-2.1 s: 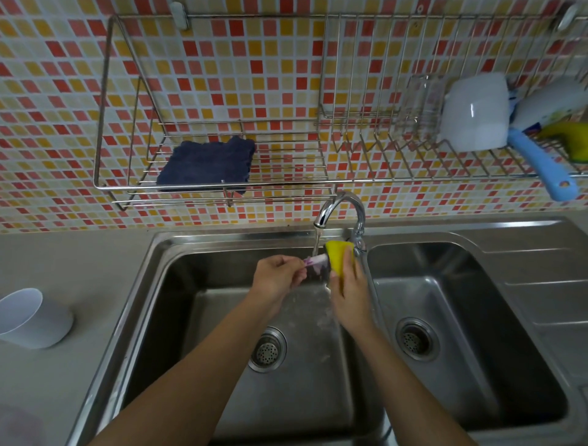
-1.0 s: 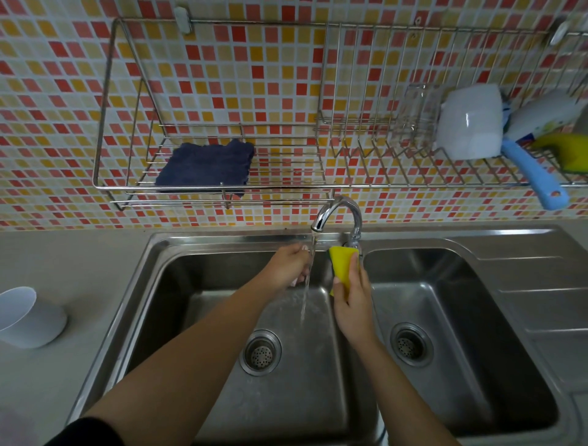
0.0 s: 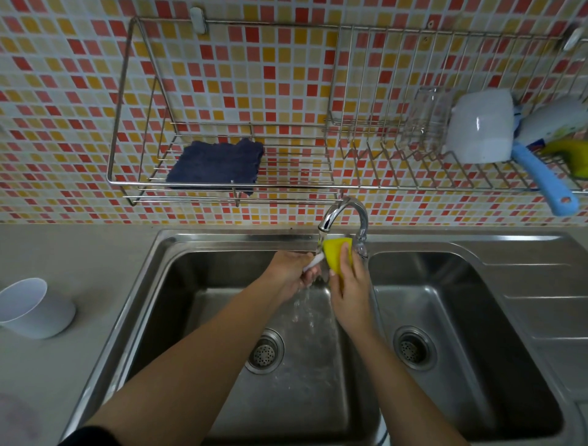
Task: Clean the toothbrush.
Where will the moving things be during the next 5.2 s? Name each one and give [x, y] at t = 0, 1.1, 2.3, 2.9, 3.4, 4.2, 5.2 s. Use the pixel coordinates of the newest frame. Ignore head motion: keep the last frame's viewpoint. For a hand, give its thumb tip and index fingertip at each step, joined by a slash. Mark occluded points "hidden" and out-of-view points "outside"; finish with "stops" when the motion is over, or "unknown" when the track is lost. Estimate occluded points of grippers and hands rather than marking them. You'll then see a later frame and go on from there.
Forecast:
small white toothbrush stick: [313, 262] [314, 260] [321, 247] [314, 257] [309, 259] [299, 256] [264, 273]
yellow sponge: [337, 254] [333, 261] [339, 267] [334, 258] [334, 266] [353, 251] [317, 230]
left hand: [312, 257]/[319, 262] [317, 264]/[314, 258] [328, 246]/[323, 244] [311, 253]/[313, 252] [303, 253]/[304, 258] [299, 271]/[289, 264] [274, 290]/[263, 274]
right hand: [329, 271]/[343, 241] [330, 277]/[348, 249] [329, 277]/[353, 253] [326, 275]/[348, 247] [314, 277]/[342, 250] [350, 255]/[374, 230] [305, 224]/[308, 232]

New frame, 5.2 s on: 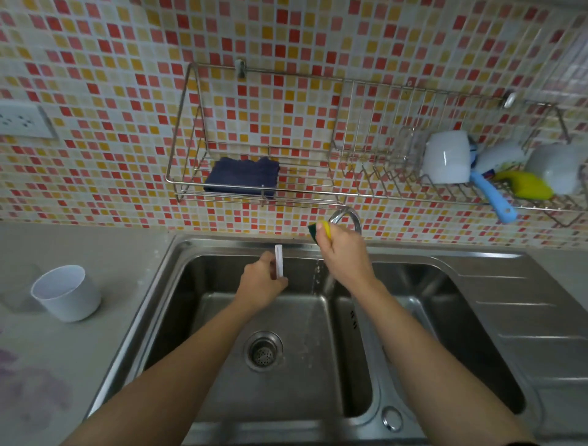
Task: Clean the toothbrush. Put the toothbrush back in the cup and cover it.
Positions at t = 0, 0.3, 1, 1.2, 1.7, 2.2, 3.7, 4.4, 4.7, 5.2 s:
small white toothbrush stick: [279, 263] [280, 249] [254, 259] [234, 263] [100, 251] [58, 275] hidden hidden hidden hidden
yellow sponge: [322, 232] [327, 140] [295, 173] [299, 175] stops
white cup-shaped cover: [67, 293] [67, 293] [67, 293] [67, 293] [67, 293] [80, 292] [89, 262] [81, 280] [72, 277] [77, 278]
clear plastic cup: [20, 289] [20, 289] [20, 289] [20, 289] [20, 289] [20, 289] [72, 292] [71, 304] [64, 304] [70, 309]
left hand: [287, 277]/[278, 264] [288, 262]/[279, 241] [259, 263]/[254, 262] [240, 272]/[234, 263] [100, 246]/[104, 248] [54, 273]/[60, 271] [64, 309]/[62, 276] [71, 310]/[76, 282] [66, 310]/[67, 282] [65, 312]/[71, 280]
right hand: [319, 218]/[319, 227] [328, 125]/[332, 108] [286, 163]/[290, 161] [281, 242]/[283, 240] [136, 314]/[153, 287] [33, 313]/[83, 276] [58, 282]/[70, 237] [52, 286]/[46, 244] [32, 290]/[40, 233] [30, 278]/[63, 248]

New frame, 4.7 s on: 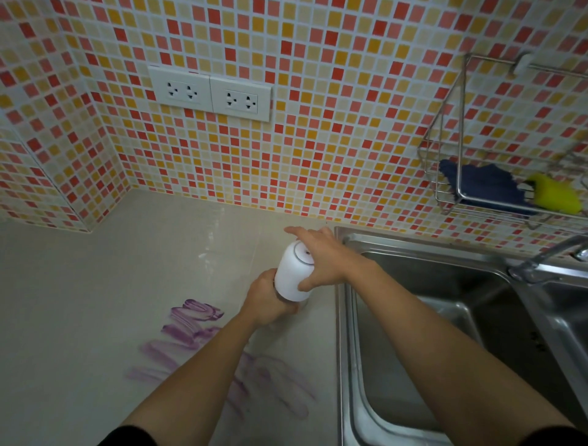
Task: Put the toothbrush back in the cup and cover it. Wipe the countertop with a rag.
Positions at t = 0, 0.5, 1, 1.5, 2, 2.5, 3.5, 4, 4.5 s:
dark blue rag: [484, 187] [484, 187] [484, 187] [484, 187] [484, 187] [498, 186] [511, 152] [423, 250] [194, 339]
left hand: [302, 306]/[291, 276] [300, 307]/[287, 273] [297, 316]/[284, 276] [268, 261]/[272, 225] [527, 165]/[519, 146] [504, 203]/[505, 181] [539, 116]/[531, 130] [498, 224]/[460, 217] [168, 350]/[170, 349]
right hand: [296, 288]/[287, 228] [295, 276]/[301, 244] [287, 283]/[303, 256] [321, 250]/[326, 234] [544, 184]/[537, 168] [545, 200]/[539, 182] outside [464, 190]/[453, 204] [213, 338]/[210, 335]

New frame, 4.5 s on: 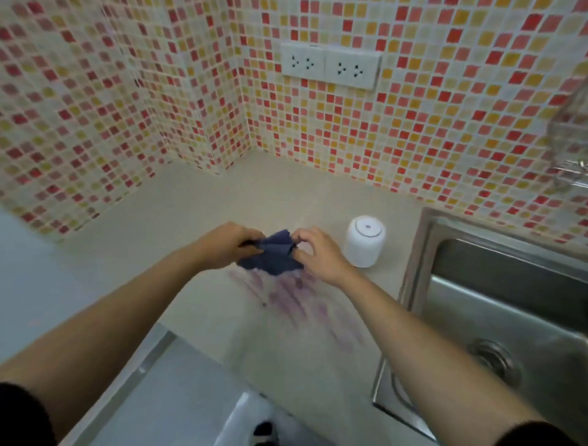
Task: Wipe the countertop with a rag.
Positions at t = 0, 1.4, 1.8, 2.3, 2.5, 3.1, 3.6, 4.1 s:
dark blue rag: [273, 254] [236, 230] [258, 252] [272, 290] [243, 269] [298, 279] [285, 269] [218, 265]
left hand: [254, 252]/[256, 253] [251, 229]/[256, 217] [258, 255]/[270, 243] [283, 307]/[295, 293] [256, 275]/[262, 258] [312, 287]/[324, 272] [301, 280]/[313, 267] [231, 271]/[242, 257]
right hand: [286, 254]/[284, 252] [374, 330]/[400, 316] [372, 332]/[398, 315] [372, 332]/[398, 315] [374, 332]/[398, 314] [380, 332]/[398, 312] [381, 332]/[397, 313] [302, 304]/[321, 286]

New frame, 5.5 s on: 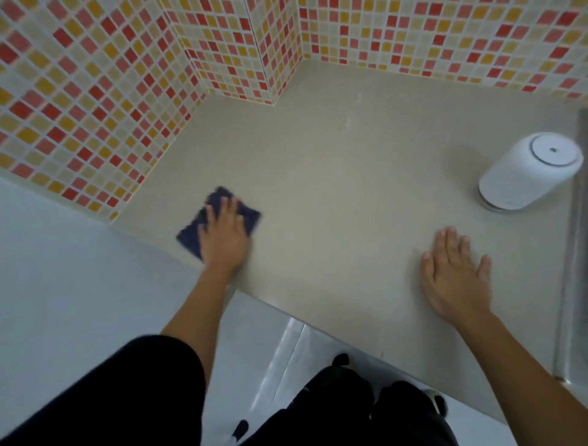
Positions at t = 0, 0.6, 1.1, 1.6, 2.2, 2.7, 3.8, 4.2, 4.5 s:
white cup-shaped cover: [529, 171] [529, 171] [529, 171] outside outside [577, 118] [517, 126] stops
clear plastic cup: [496, 204] [496, 204] [496, 204] [562, 184] outside [544, 162] [491, 162] stops
dark blue rag: [219, 224] [324, 186] [351, 183] [381, 232] [451, 257] [439, 173] [398, 206] [489, 334] [419, 268]
left hand: [236, 217]/[228, 200] [351, 184]/[345, 165] [381, 182]/[373, 159] [415, 251]/[403, 218] [483, 293]/[493, 257] [466, 201]/[457, 169] [429, 223]/[428, 195] [513, 367]/[527, 349] [456, 291]/[456, 261]
right hand: [430, 256]/[444, 232] [434, 252]/[444, 228] [484, 210]/[552, 172] [534, 177]/outside [579, 155]/outside [523, 157]/[581, 120] outside outside outside

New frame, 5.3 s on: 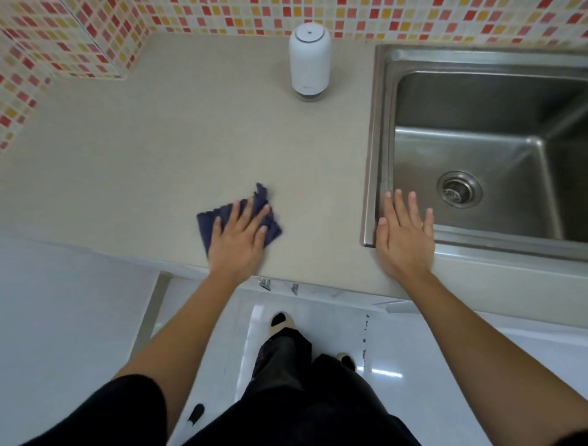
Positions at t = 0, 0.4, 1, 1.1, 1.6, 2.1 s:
dark blue rag: [239, 223] [373, 250] [486, 181] [502, 153] outside outside
left hand: [267, 226]/[269, 203] [403, 254]/[409, 230] [508, 139]/[503, 113] [508, 101]/[498, 82] outside outside
right hand: [387, 220]/[393, 193] [465, 238]/[461, 228] [512, 151]/[526, 140] [533, 107]/[549, 90] outside unknown

